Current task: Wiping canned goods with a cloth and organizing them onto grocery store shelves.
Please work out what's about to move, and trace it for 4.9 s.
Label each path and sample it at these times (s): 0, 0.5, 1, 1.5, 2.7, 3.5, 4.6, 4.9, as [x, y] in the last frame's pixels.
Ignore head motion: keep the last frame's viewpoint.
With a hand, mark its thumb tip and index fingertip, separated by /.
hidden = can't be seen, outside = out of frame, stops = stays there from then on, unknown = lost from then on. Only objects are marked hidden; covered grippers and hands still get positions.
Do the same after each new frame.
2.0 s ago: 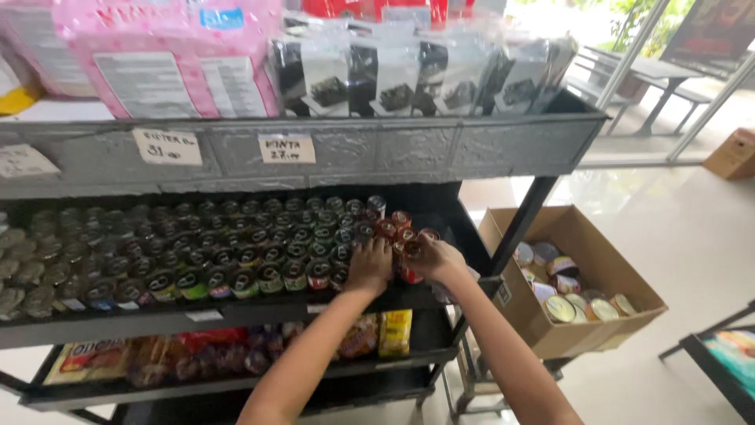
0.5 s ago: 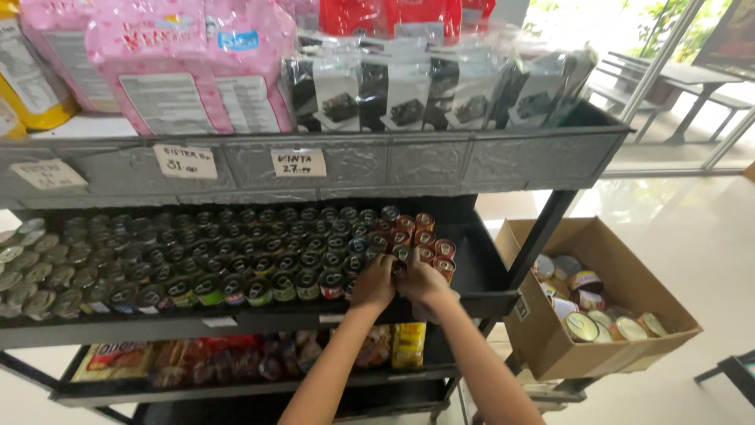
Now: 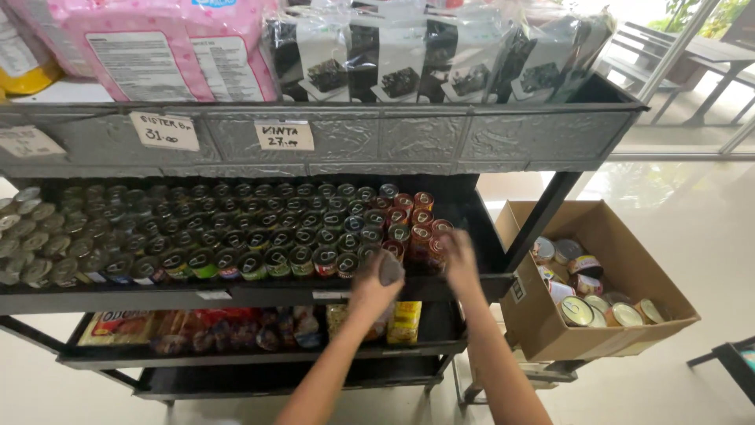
gray-purple cloth: [389, 272] [403, 275] [411, 260] [411, 258] [403, 264] [413, 277] [388, 269] [294, 265]
small red Mega can: [436, 251] [436, 251] [436, 251] hidden [424, 244] [418, 258] [400, 253] [397, 254]
left hand: [402, 279]/[384, 252] [400, 290]/[404, 257] [407, 273]/[408, 240] [410, 276]/[404, 245] [399, 275]/[398, 245] [403, 286]/[405, 255] [389, 278]/[390, 254] [361, 231]/[337, 220]
right hand: [446, 237]/[440, 234] [424, 220]/[431, 215] [431, 205]/[438, 204] [384, 212]/[389, 188] [425, 252]/[419, 247] [427, 250]/[432, 233] [397, 273]/[405, 251] [411, 240]/[413, 232]

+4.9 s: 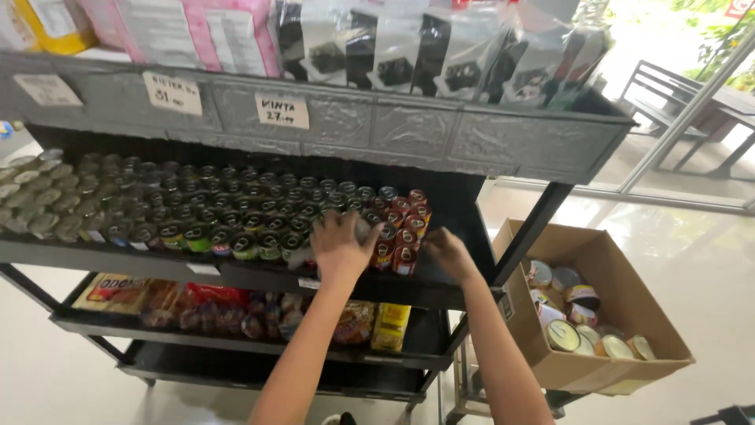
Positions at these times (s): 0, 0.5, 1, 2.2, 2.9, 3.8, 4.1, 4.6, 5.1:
gray-purple cloth: [307, 254] [328, 232] [328, 232] [328, 232] [328, 232] [328, 232] [328, 232] [340, 232] [492, 359]
small red Mega can: [405, 259] [405, 259] [405, 259] [405, 259] [405, 259] [405, 259] [414, 252] [415, 253] [424, 243]
left hand: [377, 227]/[354, 214] [395, 207]/[393, 203] [410, 222]/[405, 199] [416, 245]/[399, 216] [420, 269]/[401, 222] [405, 267]/[398, 216] [391, 239]/[395, 226] [349, 256]/[349, 246] [485, 391]/[487, 366]
right hand: [424, 246]/[427, 239] [417, 191]/[439, 177] [405, 190]/[419, 189] [424, 194]/[427, 201] [417, 222]/[428, 214] [422, 275]/[412, 254] [411, 258]/[423, 250] [413, 261]/[416, 248] [492, 354]/[490, 344]

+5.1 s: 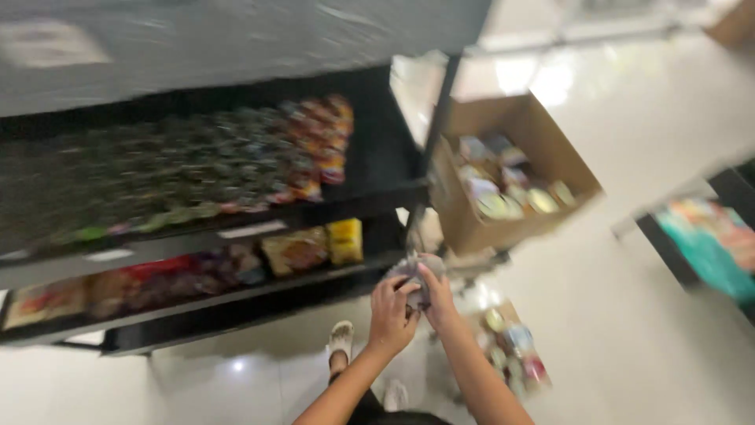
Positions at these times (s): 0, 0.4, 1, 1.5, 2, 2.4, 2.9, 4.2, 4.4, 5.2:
gray-purple cloth: [413, 279] [551, 374] [550, 412] [545, 404] [529, 384] [601, 411] [695, 399] [672, 397] [685, 403] outside
red and yellow Mega can: hidden hidden [507, 357] [509, 358] [505, 369] [524, 341] hidden [529, 347] [536, 360] [566, 415]
red can with silver lid: hidden hidden [507, 385] [507, 385] [506, 380] [544, 391] [551, 379] [574, 365] [577, 371] [562, 355]
left hand: [416, 306]/[413, 284] [453, 369]/[459, 361] [499, 379]/[518, 376] [503, 372]/[517, 370] [500, 369]/[497, 342] [530, 326]/[526, 310] [563, 399]/[582, 366] [592, 390]/[605, 352] [601, 397]/[612, 355] [596, 386]/[584, 357]
right hand: [423, 267]/[421, 257] [554, 375]/[556, 366] [549, 412]/[555, 410] [525, 407]/[542, 398] [512, 385]/[523, 370] [571, 410]/[580, 390] [623, 393]/[636, 358] [606, 385]/[623, 372] [623, 394]/[639, 375] [655, 399]/[653, 369]

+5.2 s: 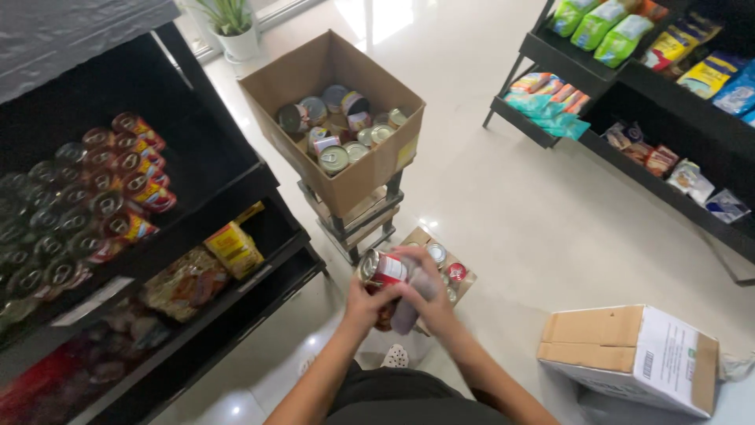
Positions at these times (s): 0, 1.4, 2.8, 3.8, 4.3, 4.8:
gray-purple cloth: [413, 295] [149, 371] [181, 212] [186, 297] [206, 319] [226, 342]
red and yellow Mega can: [385, 318] [166, 404] hidden [203, 332] [211, 341] [119, 363]
red can with silver lid: [383, 268] [157, 341] [129, 207] [133, 214] stops
left hand: [397, 283]/[391, 263] [154, 355]/[158, 335] [121, 263]/[78, 263] [121, 299]/[160, 269] [153, 300]/[199, 274] [44, 373]/[106, 333]
right hand: [411, 275]/[410, 251] [119, 385]/[140, 338] [121, 222]/[113, 188] [179, 278]/[192, 283] [203, 308]/[205, 304] [209, 298]/[210, 302]

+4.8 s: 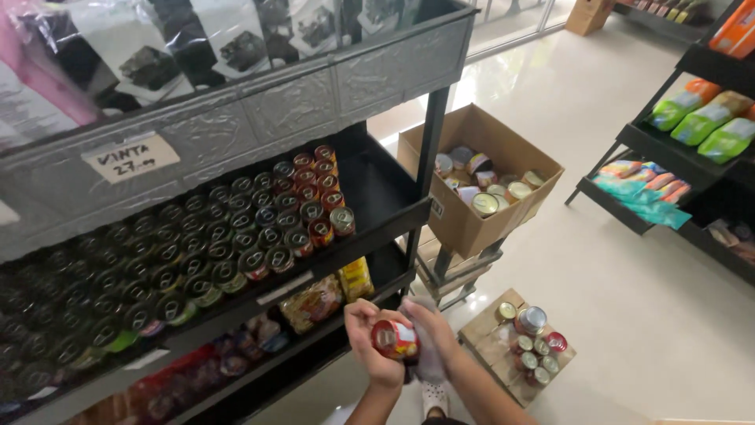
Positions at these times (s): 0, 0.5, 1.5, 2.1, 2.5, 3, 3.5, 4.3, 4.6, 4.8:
gray-purple cloth: [425, 348] [374, 346] [486, 257] [466, 208] [395, 179] [348, 170] [342, 170] [519, 302] [546, 338] [556, 353]
red and yellow Mega can: [395, 339] [338, 339] [443, 266] [402, 240] [376, 162] [340, 152] [336, 146] [363, 151] stops
left hand: [351, 333]/[372, 313] [279, 331]/[307, 318] [452, 258]/[434, 253] [361, 232]/[396, 227] [358, 154]/[348, 154] [359, 193]/[334, 173] [351, 186]/[330, 178] [509, 289]/[503, 284] [520, 333]/[518, 325] [516, 348]/[513, 340]
right hand: [414, 304]/[407, 309] [358, 349]/[366, 321] [473, 247]/[471, 242] [460, 190]/[449, 182] [373, 174]/[375, 148] [335, 149]/[358, 135] [336, 165]/[351, 154] [513, 289]/[516, 280] [546, 324]/[552, 320] [553, 334]/[557, 335]

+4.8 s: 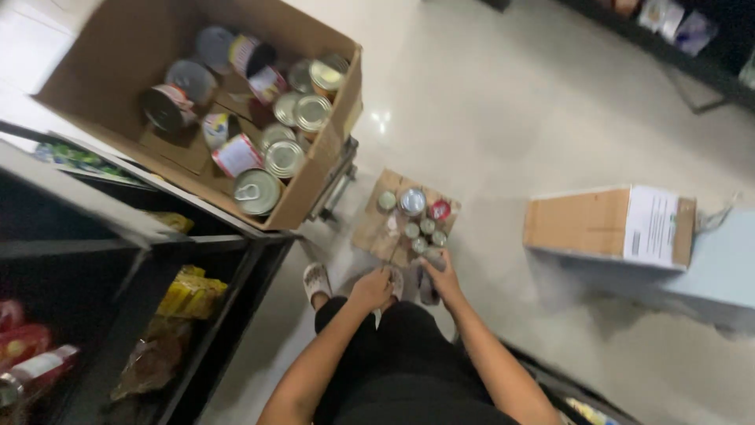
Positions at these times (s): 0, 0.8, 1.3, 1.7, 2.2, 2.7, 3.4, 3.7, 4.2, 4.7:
gray-purple cloth: [429, 277] [431, 265] [459, 282] [474, 266] [453, 293] [363, 387] outside outside outside outside
red can with silver lid: [434, 253] [432, 248] [433, 260] [459, 277] [436, 323] [364, 404] outside outside outside [444, 416]
left hand: [392, 284]/[389, 273] [400, 271]/[397, 265] [436, 274]/[435, 252] [468, 295]/[464, 280] [441, 347]/[436, 314] [372, 424]/[367, 395] outside/[392, 423] outside outside outside/[463, 405]
right hand: [422, 261]/[429, 253] [422, 251]/[443, 245] [440, 265]/[439, 264] [458, 264]/[466, 256] [442, 287]/[452, 280] [346, 381]/[361, 373] outside outside outside outside

